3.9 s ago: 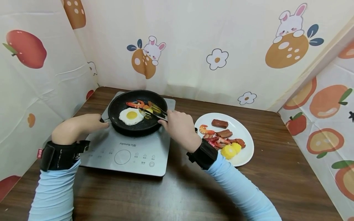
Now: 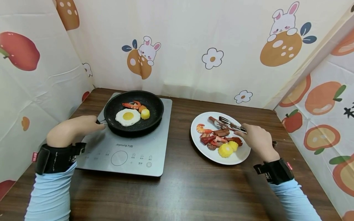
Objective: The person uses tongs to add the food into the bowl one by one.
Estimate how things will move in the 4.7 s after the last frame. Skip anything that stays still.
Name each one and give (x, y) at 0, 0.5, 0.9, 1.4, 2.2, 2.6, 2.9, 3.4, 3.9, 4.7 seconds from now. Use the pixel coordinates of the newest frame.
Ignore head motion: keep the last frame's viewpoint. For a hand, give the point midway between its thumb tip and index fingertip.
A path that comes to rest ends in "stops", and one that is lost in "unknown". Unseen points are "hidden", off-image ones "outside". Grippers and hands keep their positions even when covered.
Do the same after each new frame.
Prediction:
metal tongs: (233, 127) (233, 126) (232, 124) (230, 123) (213, 118) (194, 110) (176, 105) (161, 102) (156, 105) (155, 106)
brown meat slice: (216, 122) (215, 120) (215, 118) (212, 117) (192, 110) (171, 103) (154, 99) (145, 98) (143, 102) (140, 103)
right hand: (239, 132) (240, 134) (240, 134) (236, 133) (221, 128) (202, 120) (185, 114) (169, 109) (165, 112) (164, 111)

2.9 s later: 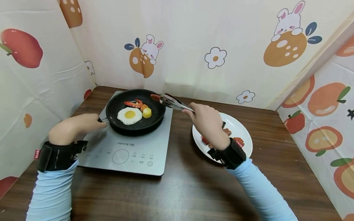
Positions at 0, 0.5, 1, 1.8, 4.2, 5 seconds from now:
metal tongs: (178, 104) (163, 101) (158, 104) (157, 105) (220, 138) (241, 154)
brown meat slice: (157, 98) (147, 97) (145, 102) (142, 102) (146, 103) (146, 103)
right hand: (187, 114) (171, 109) (166, 111) (166, 110) (225, 147) (246, 163)

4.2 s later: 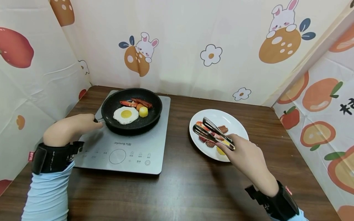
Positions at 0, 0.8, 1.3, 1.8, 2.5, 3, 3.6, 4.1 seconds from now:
metal tongs: (216, 136) (238, 151) (241, 155) (241, 156) (240, 153) (229, 144) (210, 131) (184, 118)
large yellow corn piece: (221, 150) (221, 150) (221, 150) (224, 148) (223, 144) (212, 137) (192, 126) (168, 114)
right hand: (222, 144) (243, 160) (244, 165) (245, 166) (244, 162) (234, 153) (214, 140) (190, 127)

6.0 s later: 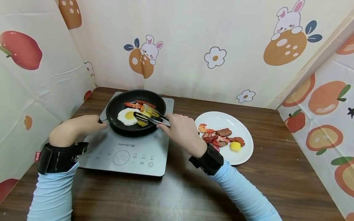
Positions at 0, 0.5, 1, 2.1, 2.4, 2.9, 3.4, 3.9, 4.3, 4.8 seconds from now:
metal tongs: (155, 118) (154, 119) (155, 120) (169, 126) (182, 132) (204, 137) (219, 136) (216, 131) stops
right hand: (162, 126) (163, 126) (164, 128) (176, 136) (189, 141) (210, 146) (225, 145) (222, 138) stops

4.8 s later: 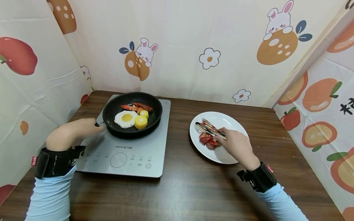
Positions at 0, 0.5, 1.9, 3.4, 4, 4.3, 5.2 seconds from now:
metal tongs: (212, 130) (216, 128) (203, 116) (133, 115) (133, 118) (133, 120) (137, 121)
orange curled shrimp: (201, 128) (200, 129) (187, 118) (119, 123) stops
right hand: (218, 136) (220, 134) (211, 129) (143, 125) (142, 128) (141, 127) (145, 128)

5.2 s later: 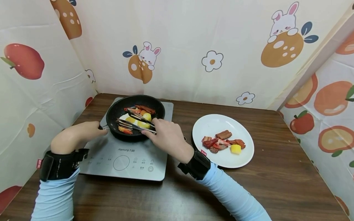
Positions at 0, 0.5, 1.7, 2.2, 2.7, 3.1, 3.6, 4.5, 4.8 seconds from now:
metal tongs: (139, 125) (148, 123) (206, 131) (237, 138) (254, 144) (254, 149) (254, 151) (255, 150) (252, 148)
reddish-brown chicken wing: (240, 144) (240, 144) (240, 144) (240, 144) (240, 144) (240, 144) (238, 143) (236, 140) (234, 137)
right hand: (148, 131) (155, 131) (211, 141) (243, 145) (261, 153) (259, 157) (260, 161) (261, 158) (259, 156)

